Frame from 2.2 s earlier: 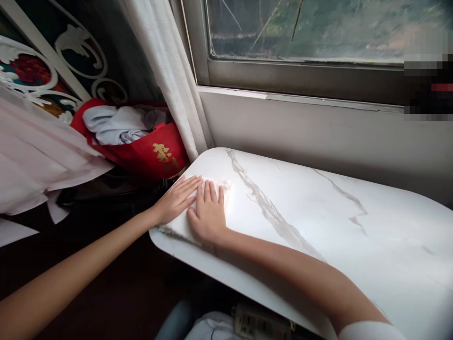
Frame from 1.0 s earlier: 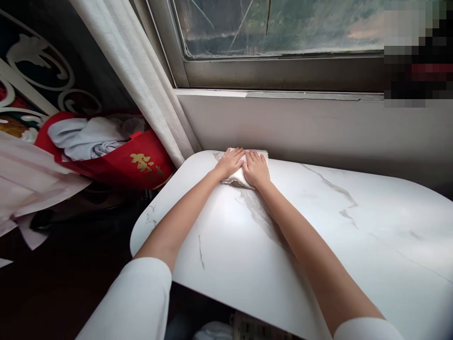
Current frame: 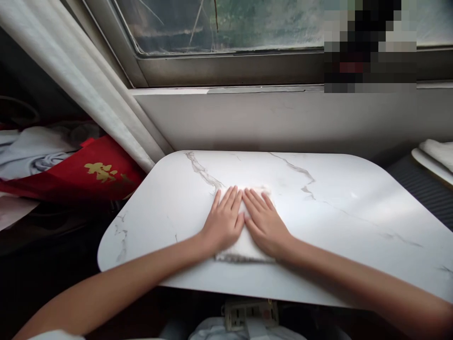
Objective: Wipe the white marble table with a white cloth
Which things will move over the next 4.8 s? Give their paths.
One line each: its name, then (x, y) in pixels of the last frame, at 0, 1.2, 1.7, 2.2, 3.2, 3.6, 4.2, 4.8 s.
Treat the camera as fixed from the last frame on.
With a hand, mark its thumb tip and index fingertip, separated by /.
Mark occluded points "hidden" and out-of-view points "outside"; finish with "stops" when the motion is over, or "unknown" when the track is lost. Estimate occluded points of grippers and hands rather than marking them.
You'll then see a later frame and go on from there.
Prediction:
white folded cloth: (243, 227) (282, 256) (288, 202) (286, 164) (343, 255) (315, 173) (332, 191) (421, 283)
left hand: (241, 212)/(243, 192) (283, 242)/(284, 215) (288, 189)/(286, 174) (287, 157)/(285, 147) (344, 240)/(331, 210) (316, 164)/(312, 153) (331, 179)/(322, 165) (437, 276)/(414, 236)
right hand: (245, 216)/(239, 194) (284, 252)/(278, 219) (293, 188)/(286, 173) (292, 157)/(285, 148) (340, 238)/(332, 210) (321, 164)/(312, 154) (335, 181)/(322, 166) (428, 274)/(417, 239)

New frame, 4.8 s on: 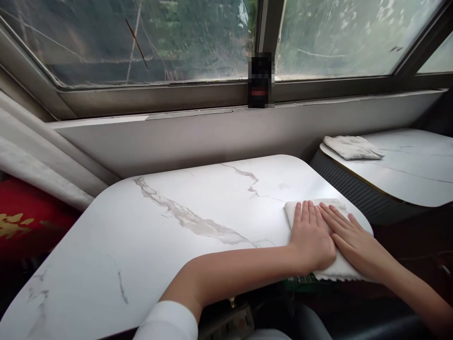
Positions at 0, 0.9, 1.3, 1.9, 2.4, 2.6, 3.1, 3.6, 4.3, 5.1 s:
white folded cloth: (327, 241) (295, 170) (333, 217) (287, 194) (263, 166) (264, 174) (264, 263) (230, 188) (225, 204) (195, 202)
left hand: (332, 232)/(318, 207) (295, 164)/(288, 156) (335, 210)/(324, 191) (287, 180)/(283, 173) (262, 159)/(259, 153) (263, 165)/(260, 158) (263, 251)/(265, 224) (225, 175)/(227, 167) (221, 189)/(221, 179) (187, 186)/(190, 177)
right hand: (331, 233)/(319, 209) (297, 164)/(290, 157) (338, 212)/(328, 192) (289, 184)/(284, 174) (265, 160)/(260, 154) (266, 168)/(260, 160) (267, 261)/(260, 227) (228, 181)/(227, 169) (224, 193)/(220, 179) (189, 190)/(189, 177)

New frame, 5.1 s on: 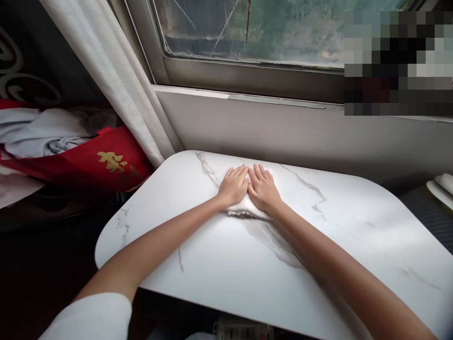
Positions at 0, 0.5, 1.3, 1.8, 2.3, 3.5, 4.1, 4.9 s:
white folded cloth: (248, 195) (248, 175) (206, 239) (219, 167) (187, 199) (195, 166) (158, 266) (231, 168)
left hand: (246, 177)/(249, 168) (246, 161)/(248, 154) (206, 212)/(213, 195) (218, 153)/(223, 148) (187, 181)/(196, 169) (191, 154)/(196, 148) (153, 241)/(167, 216) (228, 157)/(229, 150)
right hand: (249, 181)/(249, 168) (249, 165)/(250, 154) (207, 218)/(210, 197) (219, 154)/(221, 147) (185, 187)/(193, 170) (190, 157)/(196, 147) (140, 267)/(155, 223) (230, 160)/(230, 150)

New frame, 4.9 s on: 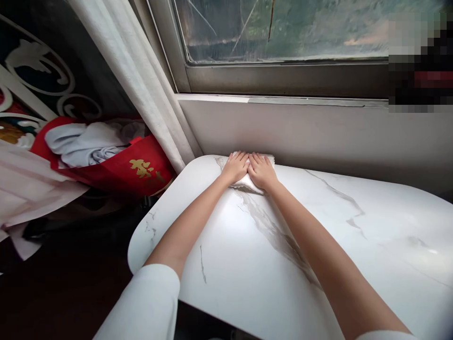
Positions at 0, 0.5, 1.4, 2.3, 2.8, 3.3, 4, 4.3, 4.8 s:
white folded cloth: (251, 174) (251, 201) (278, 201) (308, 246) (345, 309) (327, 189) (374, 273) outside (367, 202)
left hand: (247, 162)/(248, 154) (249, 187)/(251, 175) (275, 187)/(277, 174) (306, 227)/(305, 205) (337, 284)/(335, 247) (325, 178)/(324, 166) (372, 251)/(361, 222) unknown
right hand: (250, 166)/(249, 155) (250, 195)/(251, 177) (280, 189)/(278, 174) (310, 234)/(305, 208) (344, 287)/(333, 246) (334, 178)/(324, 167) (378, 256)/(361, 224) outside/(429, 299) (377, 194)/(363, 179)

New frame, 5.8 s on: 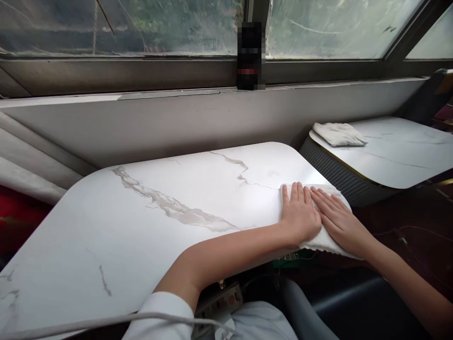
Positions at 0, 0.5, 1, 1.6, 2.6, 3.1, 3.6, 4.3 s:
white folded cloth: (319, 219) (295, 172) (282, 154) (309, 194) (245, 160) (244, 164) (243, 238) (211, 167)
left hand: (317, 207)/(307, 187) (290, 162)/(284, 153) (278, 146)/(272, 140) (307, 182)/(299, 168) (241, 151)/(240, 143) (240, 155)/(239, 147) (236, 221)/(240, 201) (205, 155)/(207, 149)
right hand: (318, 211)/(307, 191) (295, 164)/(285, 155) (281, 148)/(274, 141) (309, 186)/(300, 172) (244, 152)/(242, 145) (243, 156)/(240, 149) (249, 229)/(240, 203) (208, 158)/(207, 150)

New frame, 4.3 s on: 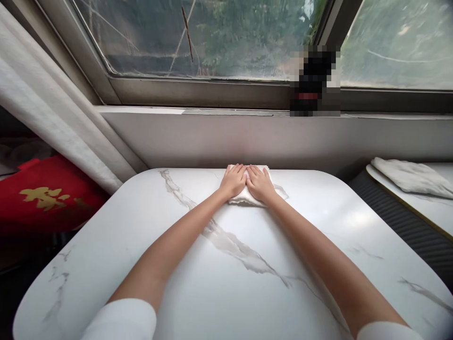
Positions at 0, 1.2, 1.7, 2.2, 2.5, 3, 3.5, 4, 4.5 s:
white folded cloth: (248, 186) (220, 267) (215, 182) (205, 234) (170, 334) (180, 194) (178, 193) (92, 308) (136, 207)
left hand: (245, 174)/(247, 167) (218, 245)/(220, 220) (211, 171)/(212, 164) (204, 213)/(209, 196) (174, 295)/(186, 255) (178, 183)/(181, 173) (175, 183)/(179, 174) (88, 287)/(110, 248) (135, 195)/(142, 183)
right hand: (248, 177)/(247, 168) (218, 255)/(216, 225) (213, 174)/(213, 165) (206, 220)/(207, 199) (169, 329)/(171, 269) (173, 192)/(178, 175) (170, 191)/(176, 174) (58, 330)/(89, 266) (123, 205)/(135, 185)

